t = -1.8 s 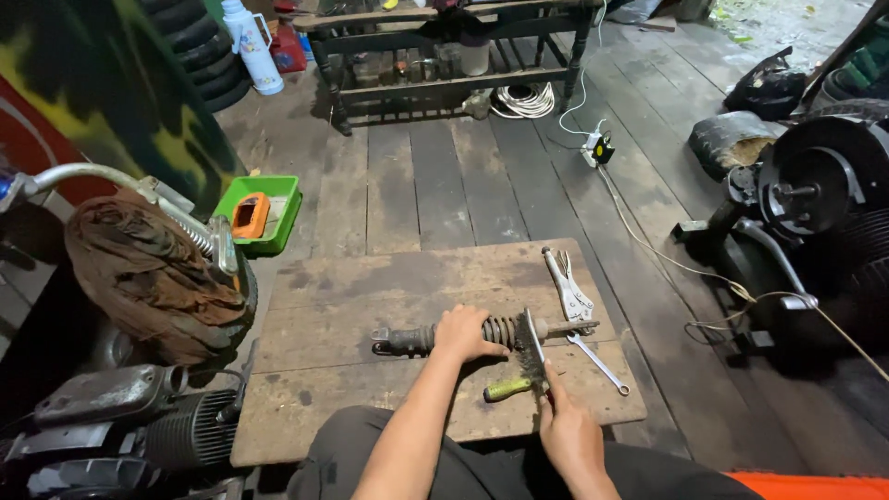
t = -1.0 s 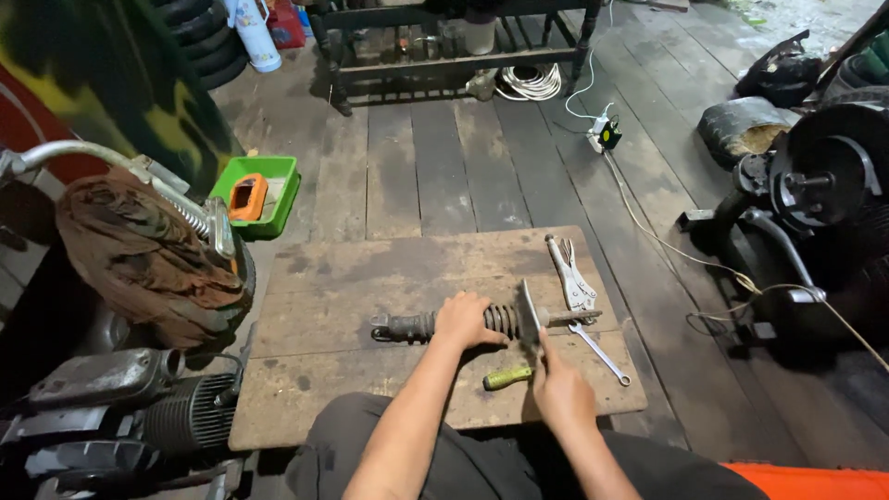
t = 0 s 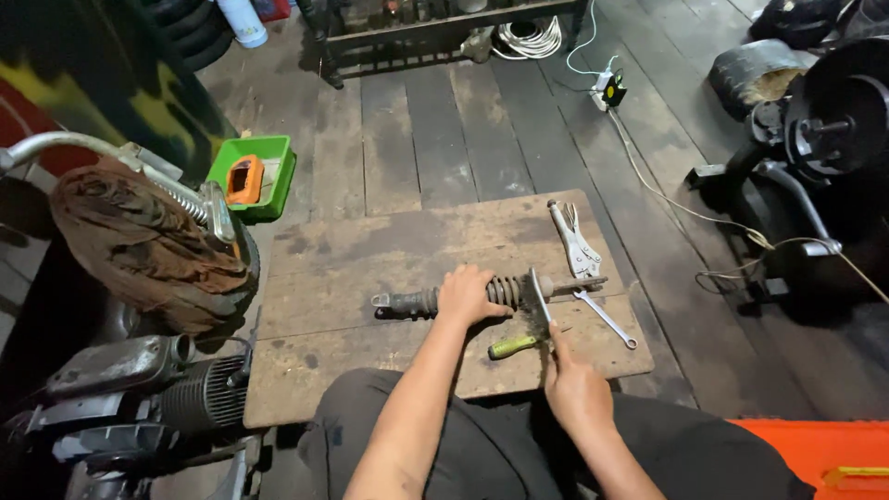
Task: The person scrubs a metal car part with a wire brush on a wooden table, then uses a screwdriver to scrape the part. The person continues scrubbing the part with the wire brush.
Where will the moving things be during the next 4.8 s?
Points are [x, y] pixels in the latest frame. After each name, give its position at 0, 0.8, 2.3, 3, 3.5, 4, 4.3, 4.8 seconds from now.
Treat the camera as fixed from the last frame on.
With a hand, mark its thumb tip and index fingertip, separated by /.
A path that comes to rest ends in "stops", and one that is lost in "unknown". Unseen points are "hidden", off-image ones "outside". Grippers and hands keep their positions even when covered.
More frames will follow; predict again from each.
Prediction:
wire brush: [539, 308] [522, 294] [519, 303] [517, 294] [517, 300] stops
right hand: [552, 365]/[550, 325] [535, 334]/[532, 304] [525, 351]/[531, 314] [528, 343]/[528, 305] [526, 351]/[530, 311] stops

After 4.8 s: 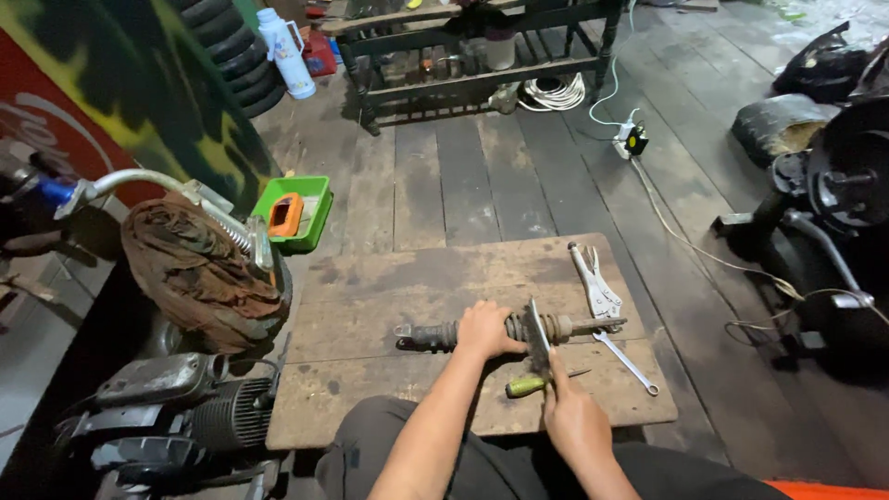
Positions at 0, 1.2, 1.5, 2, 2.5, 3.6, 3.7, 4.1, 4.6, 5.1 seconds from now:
wire brush: [539, 339] [538, 335] [539, 342] [538, 341] [547, 334] [544, 307] [535, 304] [546, 340] [533, 300] [548, 333]
left hand: [528, 349]/[508, 317] [526, 348]/[507, 317] [525, 347]/[508, 316] [526, 348]/[508, 315] [520, 347]/[505, 304] [517, 341]/[501, 302] [521, 345]/[500, 312] [521, 341]/[502, 303] stops
right hand: [547, 390]/[552, 351] [544, 385]/[549, 349] [544, 401]/[554, 358] [543, 395]/[551, 354] [560, 378]/[563, 342] [552, 359]/[554, 325] [540, 349]/[545, 317] [551, 396]/[559, 357] [545, 346]/[545, 308] [561, 379]/[564, 342]

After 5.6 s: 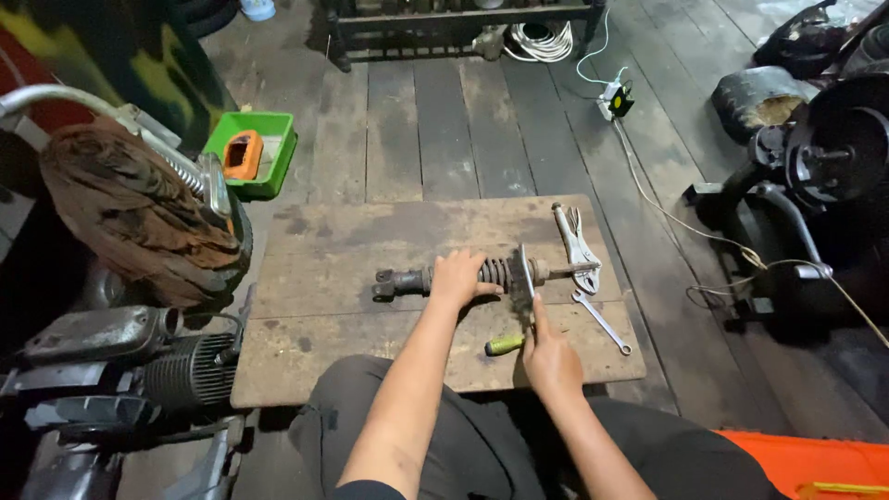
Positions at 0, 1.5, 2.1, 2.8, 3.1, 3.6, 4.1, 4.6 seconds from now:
wire brush: [525, 282] [535, 295] [518, 275] [526, 262] [544, 320] [529, 277] [539, 250] [532, 288]
screwdriver with yellow-green handle: [507, 344] [507, 344] [507, 344] [507, 344] [507, 344] [526, 395] hidden hidden
right hand: [529, 336]/[536, 297] [540, 352]/[545, 309] [523, 328]/[526, 290] [529, 310]/[534, 278] [555, 373]/[557, 345] [533, 325]/[539, 289] [540, 296]/[546, 265] [540, 337]/[544, 303]

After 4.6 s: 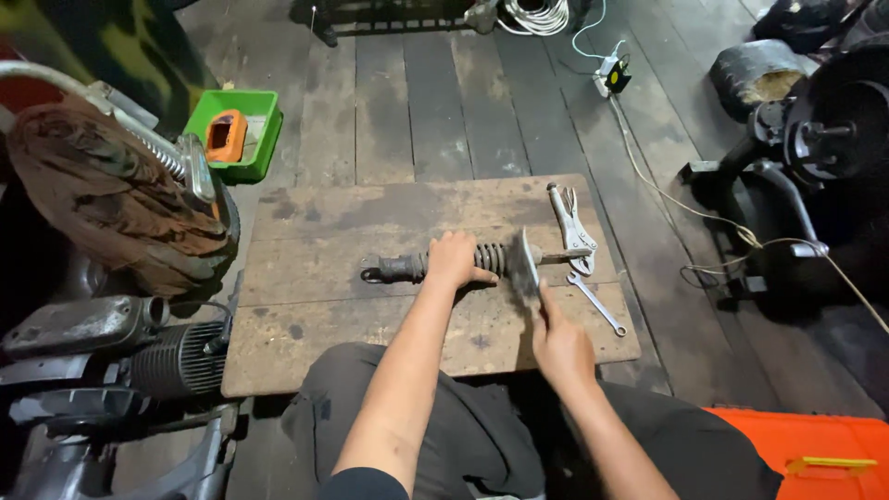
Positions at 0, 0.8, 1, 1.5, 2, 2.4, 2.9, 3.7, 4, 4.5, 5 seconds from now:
wire brush: [526, 269] [512, 237] [516, 275] [508, 239] [522, 238] [517, 272] [515, 257] [520, 281] [528, 285] [523, 267] [523, 251]
right hand: [534, 320]/[539, 284] [515, 286]/[517, 248] [519, 329]/[522, 289] [512, 288]/[513, 252] [527, 293]/[532, 254] [523, 329]/[527, 286] [519, 317]/[522, 269] [523, 324]/[531, 293] [537, 335]/[542, 298] [524, 319]/[531, 280] [528, 295]/[533, 261]

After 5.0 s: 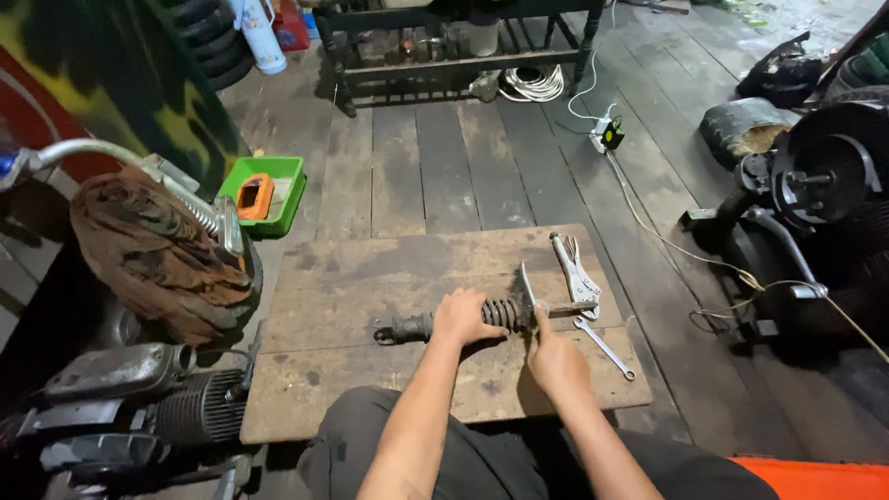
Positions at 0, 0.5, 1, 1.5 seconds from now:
wire brush: [529, 299] [528, 304] [529, 309] [531, 318]
right hand: [536, 340]/[539, 308] [535, 347]/[540, 315] [536, 354]/[541, 319] [535, 360]/[543, 325]

